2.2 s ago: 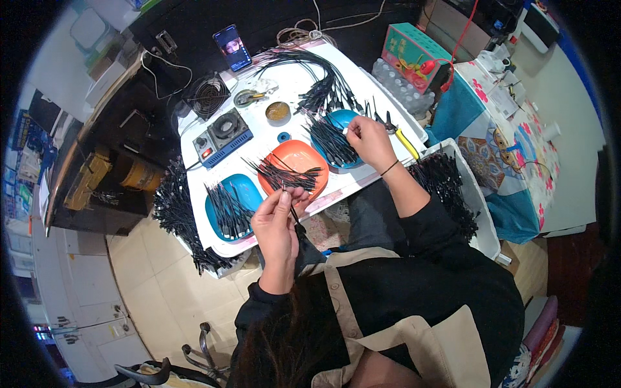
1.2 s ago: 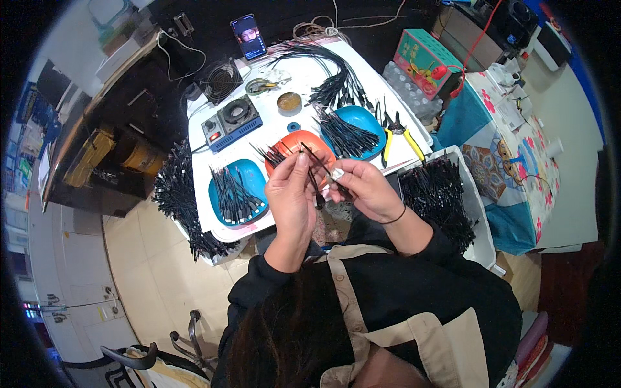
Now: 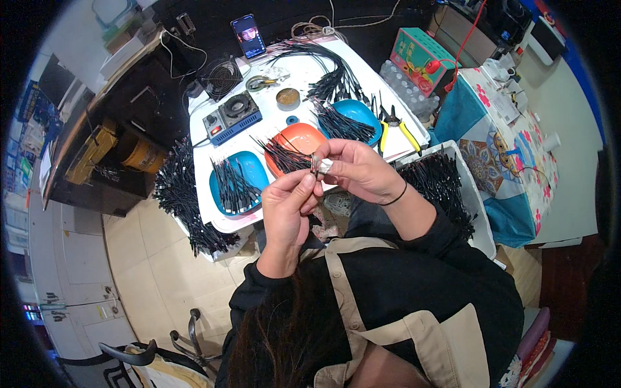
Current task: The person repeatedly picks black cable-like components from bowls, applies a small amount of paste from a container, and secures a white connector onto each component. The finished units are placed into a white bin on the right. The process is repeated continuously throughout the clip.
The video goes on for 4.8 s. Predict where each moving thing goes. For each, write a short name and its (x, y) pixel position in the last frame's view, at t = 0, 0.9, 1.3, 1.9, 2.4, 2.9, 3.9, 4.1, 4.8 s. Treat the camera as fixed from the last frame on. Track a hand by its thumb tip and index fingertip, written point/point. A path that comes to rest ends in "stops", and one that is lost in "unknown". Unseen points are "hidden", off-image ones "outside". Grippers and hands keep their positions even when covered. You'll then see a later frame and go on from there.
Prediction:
bundle of short black cables: (315, 189) (309, 186) (299, 186) (296, 138) (323, 217) (305, 187) (323, 201) (326, 205) (325, 209)
long black USB cable: hidden (359, 95) (364, 92) (312, 173) (311, 155) (318, 190) hidden hidden hidden
left hand: (308, 176)/(318, 173) (310, 174)/(319, 174) (298, 171)/(307, 171) (284, 108)/(294, 107) (320, 206)/(330, 210) (300, 170)/(306, 157) (323, 181)/(333, 177) (324, 185)/(333, 183) (330, 190)/(339, 189)
right hand: (326, 165)/(316, 159) (356, 91)/(357, 92) (358, 76)/(364, 81) (332, 211)/(336, 205) (336, 148)/(323, 143) (323, 178)/(324, 175) (342, 171)/(338, 167) (342, 171)/(333, 170) (333, 176)/(326, 166)

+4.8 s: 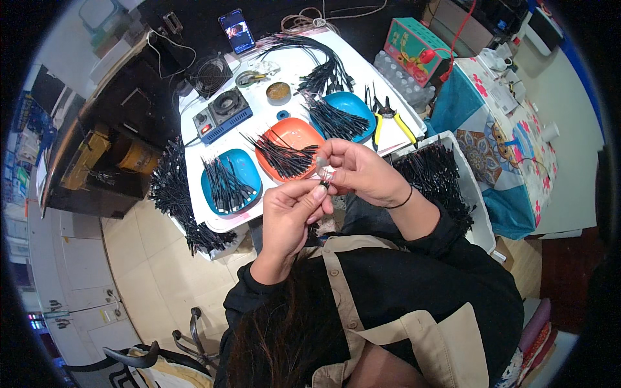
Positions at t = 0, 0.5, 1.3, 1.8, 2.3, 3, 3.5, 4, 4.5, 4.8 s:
bundle of short black cables: (316, 208) (309, 214) (311, 224) (294, 204) (307, 222) (297, 230) (304, 240) (309, 233) (299, 235) (302, 237)
left hand: (321, 187)/(331, 186) (315, 192)/(322, 192) (315, 202)/(324, 206) (317, 212)/(327, 195) (327, 216)/(331, 209) (311, 224)/(317, 220) (310, 227)/(315, 217) (301, 222)/(309, 210) (318, 234)/(330, 222) (316, 232)/(323, 219)
right hand: (324, 173)/(317, 163) (328, 152)/(323, 165) (339, 199)/(334, 187) (344, 195)/(338, 196) (347, 204)/(344, 197) (335, 216)/(325, 203) (347, 199)/(342, 189) (333, 214)/(324, 201) (339, 217)/(341, 223) (341, 216)/(337, 219)

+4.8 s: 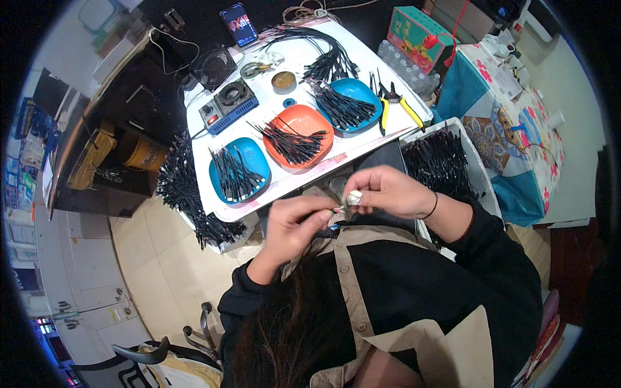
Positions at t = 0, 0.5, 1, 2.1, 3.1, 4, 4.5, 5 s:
bundle of short black cables: (312, 221) (326, 223) (326, 232) (325, 222) (306, 204) (256, 135) (245, 136) (247, 136)
left hand: (326, 215)/(333, 202) (310, 194)/(324, 192) (309, 195)/(324, 196) (321, 201)/(331, 192) (317, 198)/(319, 187) (275, 82)/(276, 78) (266, 85)/(269, 84) (266, 84)/(269, 82)
right hand: (351, 199)/(348, 203) (335, 188)/(333, 180) (338, 182)/(334, 173) (341, 192)/(336, 188) (342, 191)/(337, 179) (346, 173)/(342, 164) (342, 177)/(338, 167) (342, 177)/(339, 166)

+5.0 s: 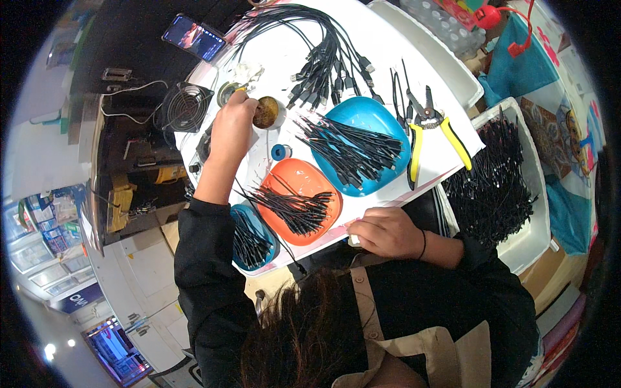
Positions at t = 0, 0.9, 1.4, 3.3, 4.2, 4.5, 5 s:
bundle of short black cables: (244, 194) (241, 193) hidden (226, 221) (287, 303) (464, 315) (488, 183)
right hand: (359, 236)/(353, 230) (361, 235)/(353, 230) (360, 236)/(352, 230) (359, 229)/(355, 223) (301, 310)/(295, 285) (527, 292)/(517, 275) (503, 170)/(504, 173)

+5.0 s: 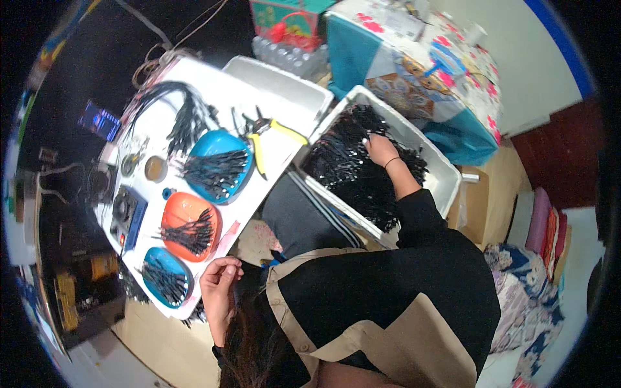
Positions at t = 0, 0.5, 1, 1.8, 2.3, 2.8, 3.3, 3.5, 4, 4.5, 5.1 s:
short black cable with connector: hidden hidden (171, 272) (176, 292) (183, 289) (191, 291) (190, 295) (191, 296) (199, 308) (203, 312) (206, 313)
short black cable: hidden hidden (188, 234) (184, 236) (193, 282) (199, 284) hidden hidden hidden hidden hidden
left hand: (235, 267)/(237, 261) (160, 282)/(161, 282) (157, 263)/(161, 267) (155, 282)/(160, 273) (160, 284)/(164, 275) (169, 281)/(171, 270) (176, 281)/(175, 275) (180, 282)/(179, 276) (178, 297)/(185, 294) (183, 300)/(191, 294) (188, 301)/(194, 296)
right hand: (368, 142)/(373, 145) (310, 178)/(319, 178) (189, 230)/(190, 224) (184, 228)/(183, 223) (188, 279)/(185, 274) (191, 280)/(188, 273) (183, 278)/(180, 270) (179, 280)/(173, 271) (178, 285)/(172, 278) (182, 290)/(177, 287) (187, 295)/(180, 288)

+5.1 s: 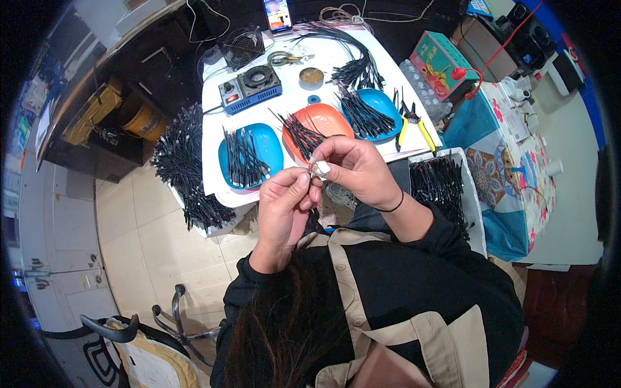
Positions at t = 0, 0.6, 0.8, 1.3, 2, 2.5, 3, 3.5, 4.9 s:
short black cable with connector: (312, 199) (312, 196) (313, 186) (314, 174) (319, 166) (325, 171) (335, 183) (329, 192) (296, 162)
short black cable: hidden hidden hidden (364, 118) (351, 138) (329, 172) hidden hidden hidden
left hand: (302, 176)/(314, 176) (318, 180)/(322, 171) (319, 175)/(321, 166) (315, 156)/(320, 152) (312, 139)/(318, 133) (318, 144)/(324, 137) (327, 157)/(338, 153) (338, 177)/(346, 175) (283, 130)/(294, 125)
right hand: (320, 167)/(311, 160) (325, 165)/(314, 162) (326, 159)/(314, 157) (369, 112)/(375, 111) (361, 127)/(366, 123) (345, 167)/(350, 159) (347, 147)/(341, 140) (347, 161)/(333, 158) (357, 78)/(363, 77)

